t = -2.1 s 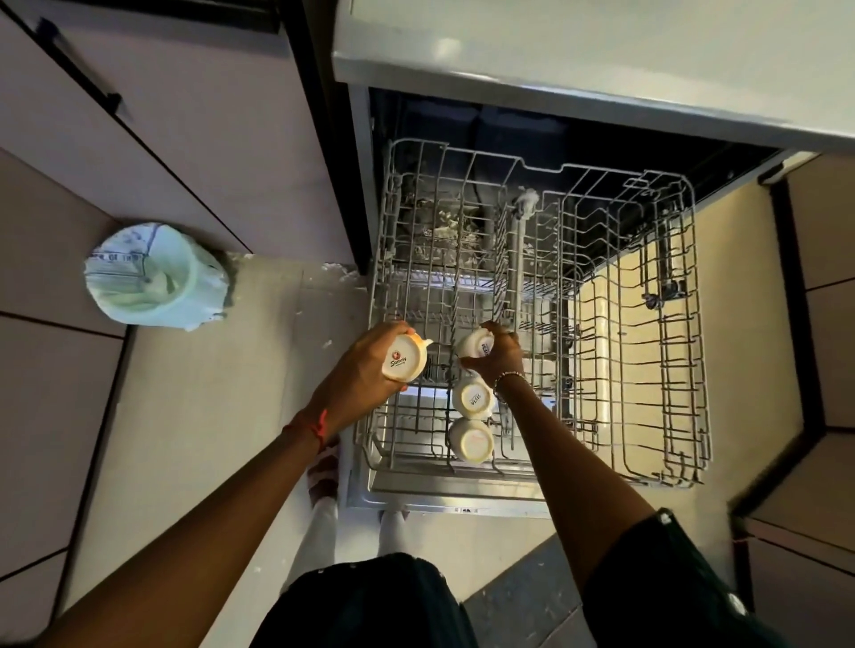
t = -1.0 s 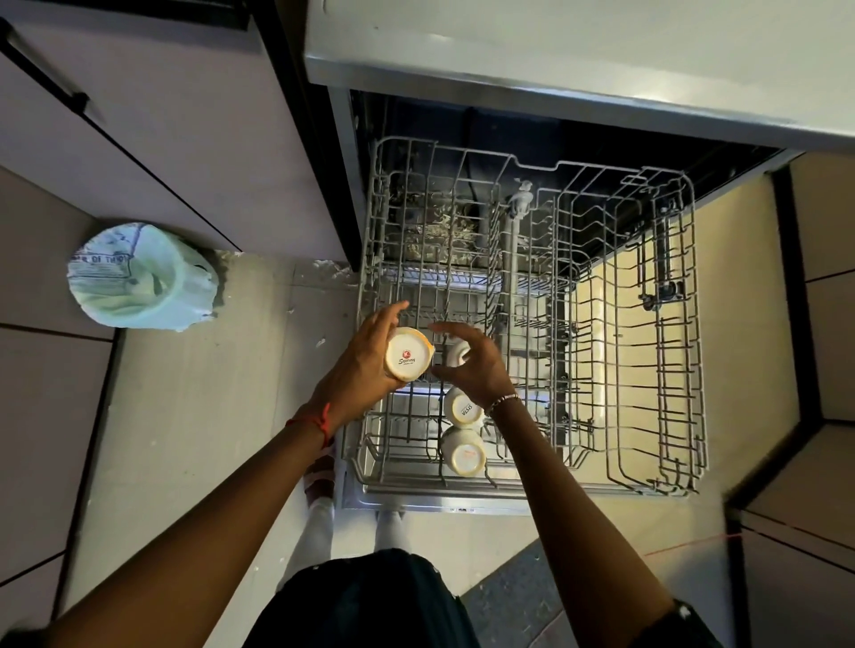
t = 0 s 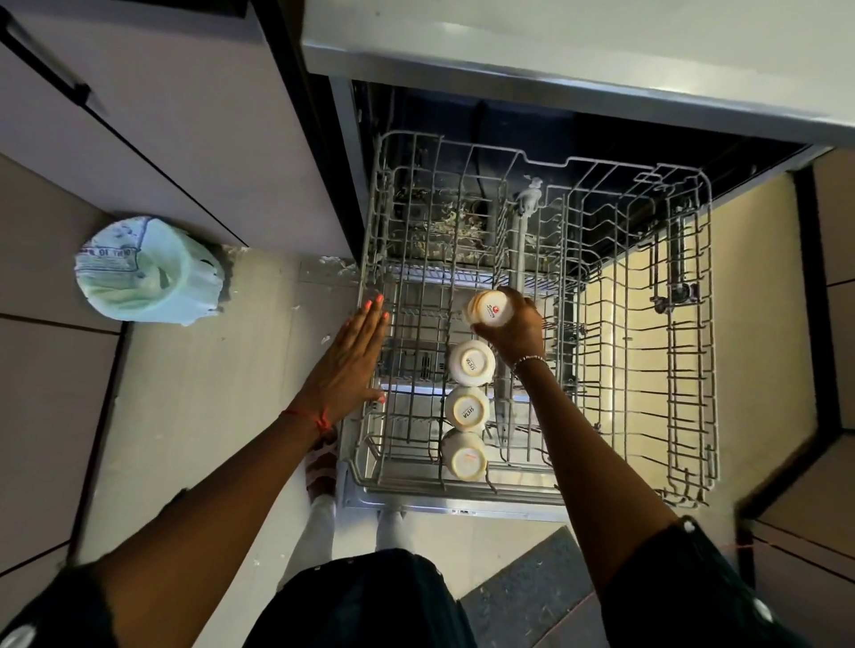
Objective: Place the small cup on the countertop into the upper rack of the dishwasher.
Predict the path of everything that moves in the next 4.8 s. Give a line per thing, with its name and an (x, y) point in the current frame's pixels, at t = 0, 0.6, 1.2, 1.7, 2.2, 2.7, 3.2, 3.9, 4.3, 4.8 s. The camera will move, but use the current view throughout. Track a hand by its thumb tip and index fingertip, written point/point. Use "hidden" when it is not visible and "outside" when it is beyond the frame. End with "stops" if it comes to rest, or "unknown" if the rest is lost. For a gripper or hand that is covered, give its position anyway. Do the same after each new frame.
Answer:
small yellowish cup with red logo: (490, 309) (478, 316) (470, 316) (472, 316) (467, 320) (471, 319) (471, 317) (472, 319) (472, 319) hidden
left hand: (382, 414)/(381, 315) (385, 409)/(389, 312) (383, 411)/(382, 315) (391, 406)/(387, 318) (373, 429)/(376, 345) (372, 434)/(372, 351) (373, 432)/(373, 349) (224, 364)/(222, 302) outside outside
right hand: (474, 328)/(499, 291) (460, 336)/(486, 302) (459, 330)/(480, 297) (484, 321)/(490, 304) (480, 317)/(457, 293) (478, 328)/(461, 311) (490, 333)/(463, 287) (329, 318)/(335, 291) outside outside

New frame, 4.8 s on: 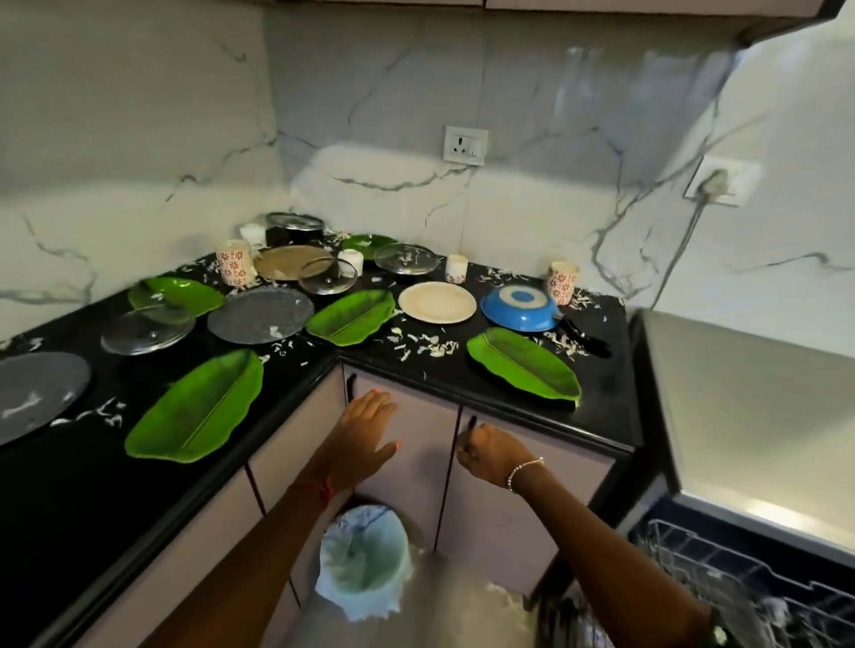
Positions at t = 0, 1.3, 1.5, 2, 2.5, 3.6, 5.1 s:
small cream cup: (457, 269) (457, 269) (453, 264) (453, 274) (463, 266) (502, 325) outside
small white cup with dark logo: (350, 262) (350, 262) (348, 255) (349, 269) (357, 254) (402, 316) outside
left hand: (395, 449)/(389, 420) (388, 262)/(375, 248) (373, 260)/(366, 238) (365, 268)/(357, 247) (365, 252)/(359, 232) (416, 325)/(398, 282) outside/(633, 604)
right hand: (462, 452)/(462, 454) (462, 269)/(462, 271) (456, 261)/(457, 253) (447, 271)/(450, 256) (457, 264)/(462, 250) (496, 326)/(508, 295) outside

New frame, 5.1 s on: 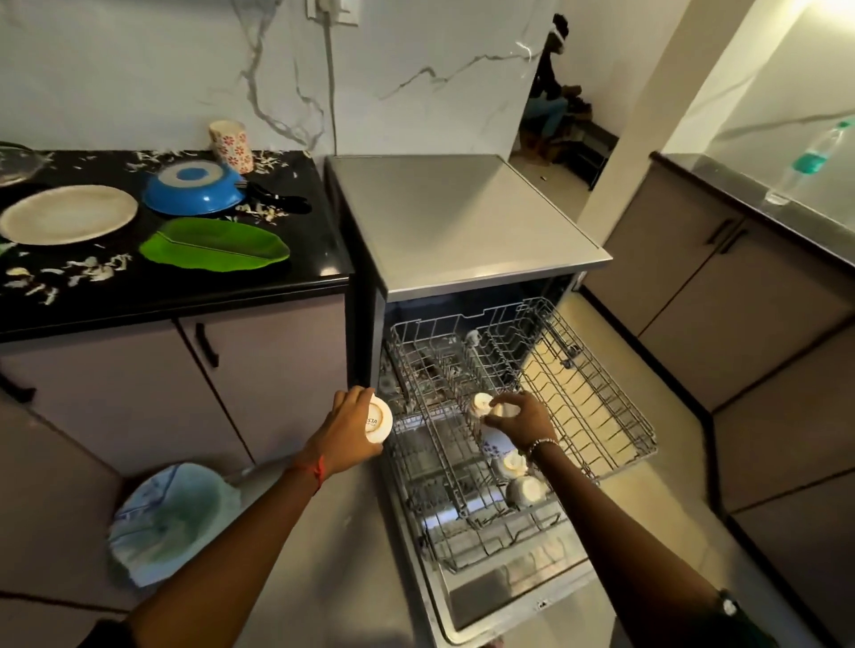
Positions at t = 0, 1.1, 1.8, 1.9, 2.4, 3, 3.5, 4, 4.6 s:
small cream cup: (486, 405) (478, 362) (470, 379) (471, 378) (468, 383) (467, 384) (470, 380) stops
small white cup with dark logo: (375, 420) (463, 385) (461, 390) (462, 389) (463, 390) stops
left hand: (385, 441)/(372, 383) (462, 405)/(450, 368) (460, 410)/(449, 372) (462, 409)/(450, 371) (462, 408)/(450, 374) (470, 409)/(453, 376) (469, 412)/(453, 379) (470, 411)/(456, 380) (475, 410)/(455, 370)
right hand: (481, 418)/(490, 404) (469, 373)/(475, 360) (464, 394)/(466, 372) (465, 392)/(465, 371) (468, 395)/(466, 375) (466, 398)/(461, 376) (468, 393)/(467, 377) (471, 396)/(467, 373) (478, 389)/(468, 366)

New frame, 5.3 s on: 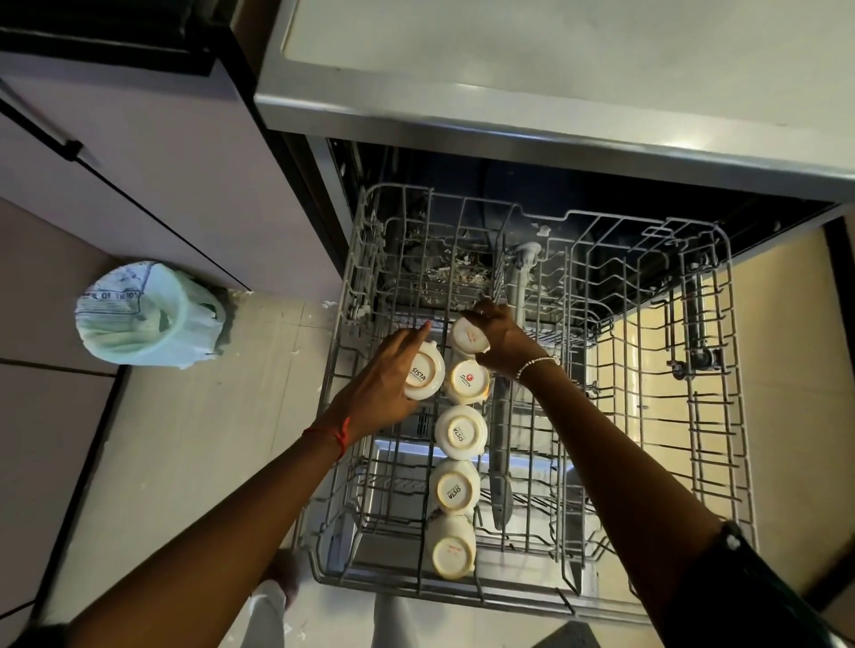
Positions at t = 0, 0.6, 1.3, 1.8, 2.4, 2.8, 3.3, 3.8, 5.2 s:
small white cup with dark logo: (422, 370) (418, 372) (422, 346) (473, 271) (475, 283) (470, 289) (470, 291) (444, 300) hidden
left hand: (427, 396)/(429, 317) (428, 399)/(423, 319) (435, 378)/(397, 270) (378, 359)/(374, 284) (368, 354)/(366, 281) (367, 353)/(366, 281) (369, 356)/(364, 282) (286, 375)/(284, 304) outside
right hand: (480, 353)/(463, 304) (474, 350)/(472, 297) (443, 373)/(419, 311) (465, 297)/(491, 249) (460, 301)/(488, 263) (455, 303)/(484, 281) (477, 274)/(502, 276) (379, 311)/(392, 320) outside

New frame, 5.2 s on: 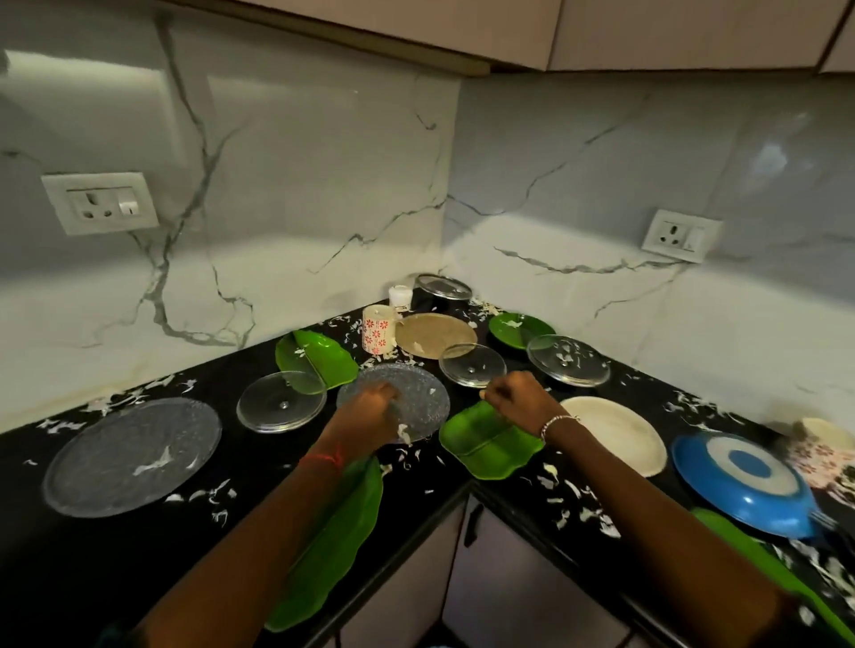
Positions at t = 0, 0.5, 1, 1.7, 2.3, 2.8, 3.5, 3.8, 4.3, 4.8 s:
small white cup with patterned rim: (399, 297) (399, 297) (399, 297) (403, 295) (404, 291) (419, 273) (535, 364) (638, 516) outside hidden
left hand: (396, 406)/(396, 401) (367, 356)/(363, 349) (349, 335)/(346, 322) (404, 300)/(398, 281) (408, 298)/(401, 280) (426, 285)/(413, 258) (543, 389)/(535, 338) (643, 564)/(633, 468) outside unknown
right hand: (484, 394)/(496, 412) (470, 348)/(476, 358) (452, 305)/(452, 313) (471, 325)/(472, 326) (472, 322)/(476, 326) (465, 308)/(464, 289) (564, 387)/(567, 354) (688, 571)/(682, 502) outside unknown

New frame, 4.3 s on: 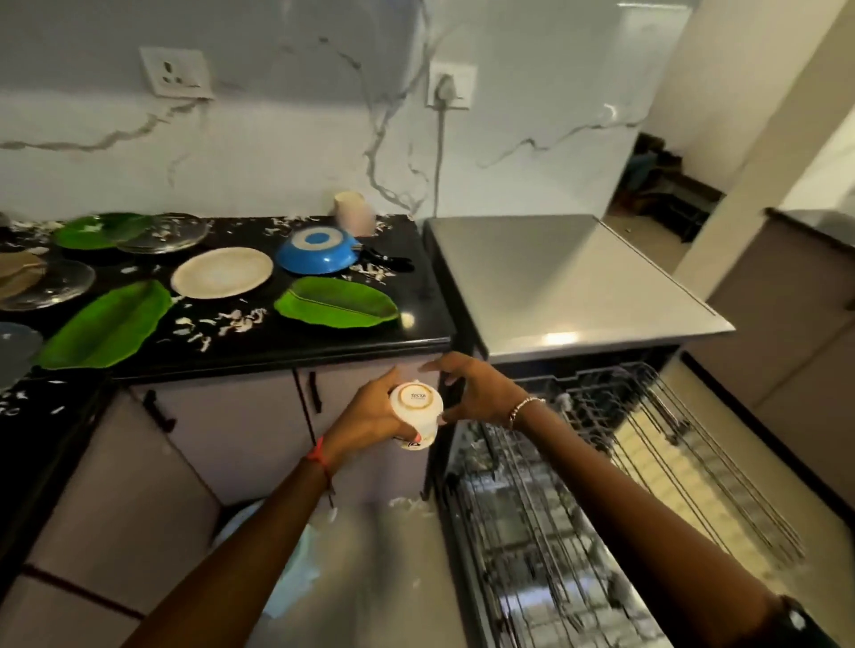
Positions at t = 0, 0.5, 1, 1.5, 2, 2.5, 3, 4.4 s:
small white cup with patterned rim: (415, 412) (553, 507) (640, 503) (602, 416) (545, 393) (536, 401) (536, 406) hidden
left hand: (418, 444)/(411, 379) (554, 544)/(525, 418) (644, 529)/(616, 427) (558, 484)/(537, 438) (555, 494)/(520, 443) (552, 493)/(517, 446) (552, 494)/(517, 444) (363, 475)/(380, 447)
right hand: (440, 421)/(423, 367) (568, 548)/(546, 463) (647, 534)/(634, 469) (601, 430)/(602, 396) (539, 401)/(548, 379) (528, 406)/(544, 384) (534, 405)/(541, 397) (443, 427)/(446, 425)

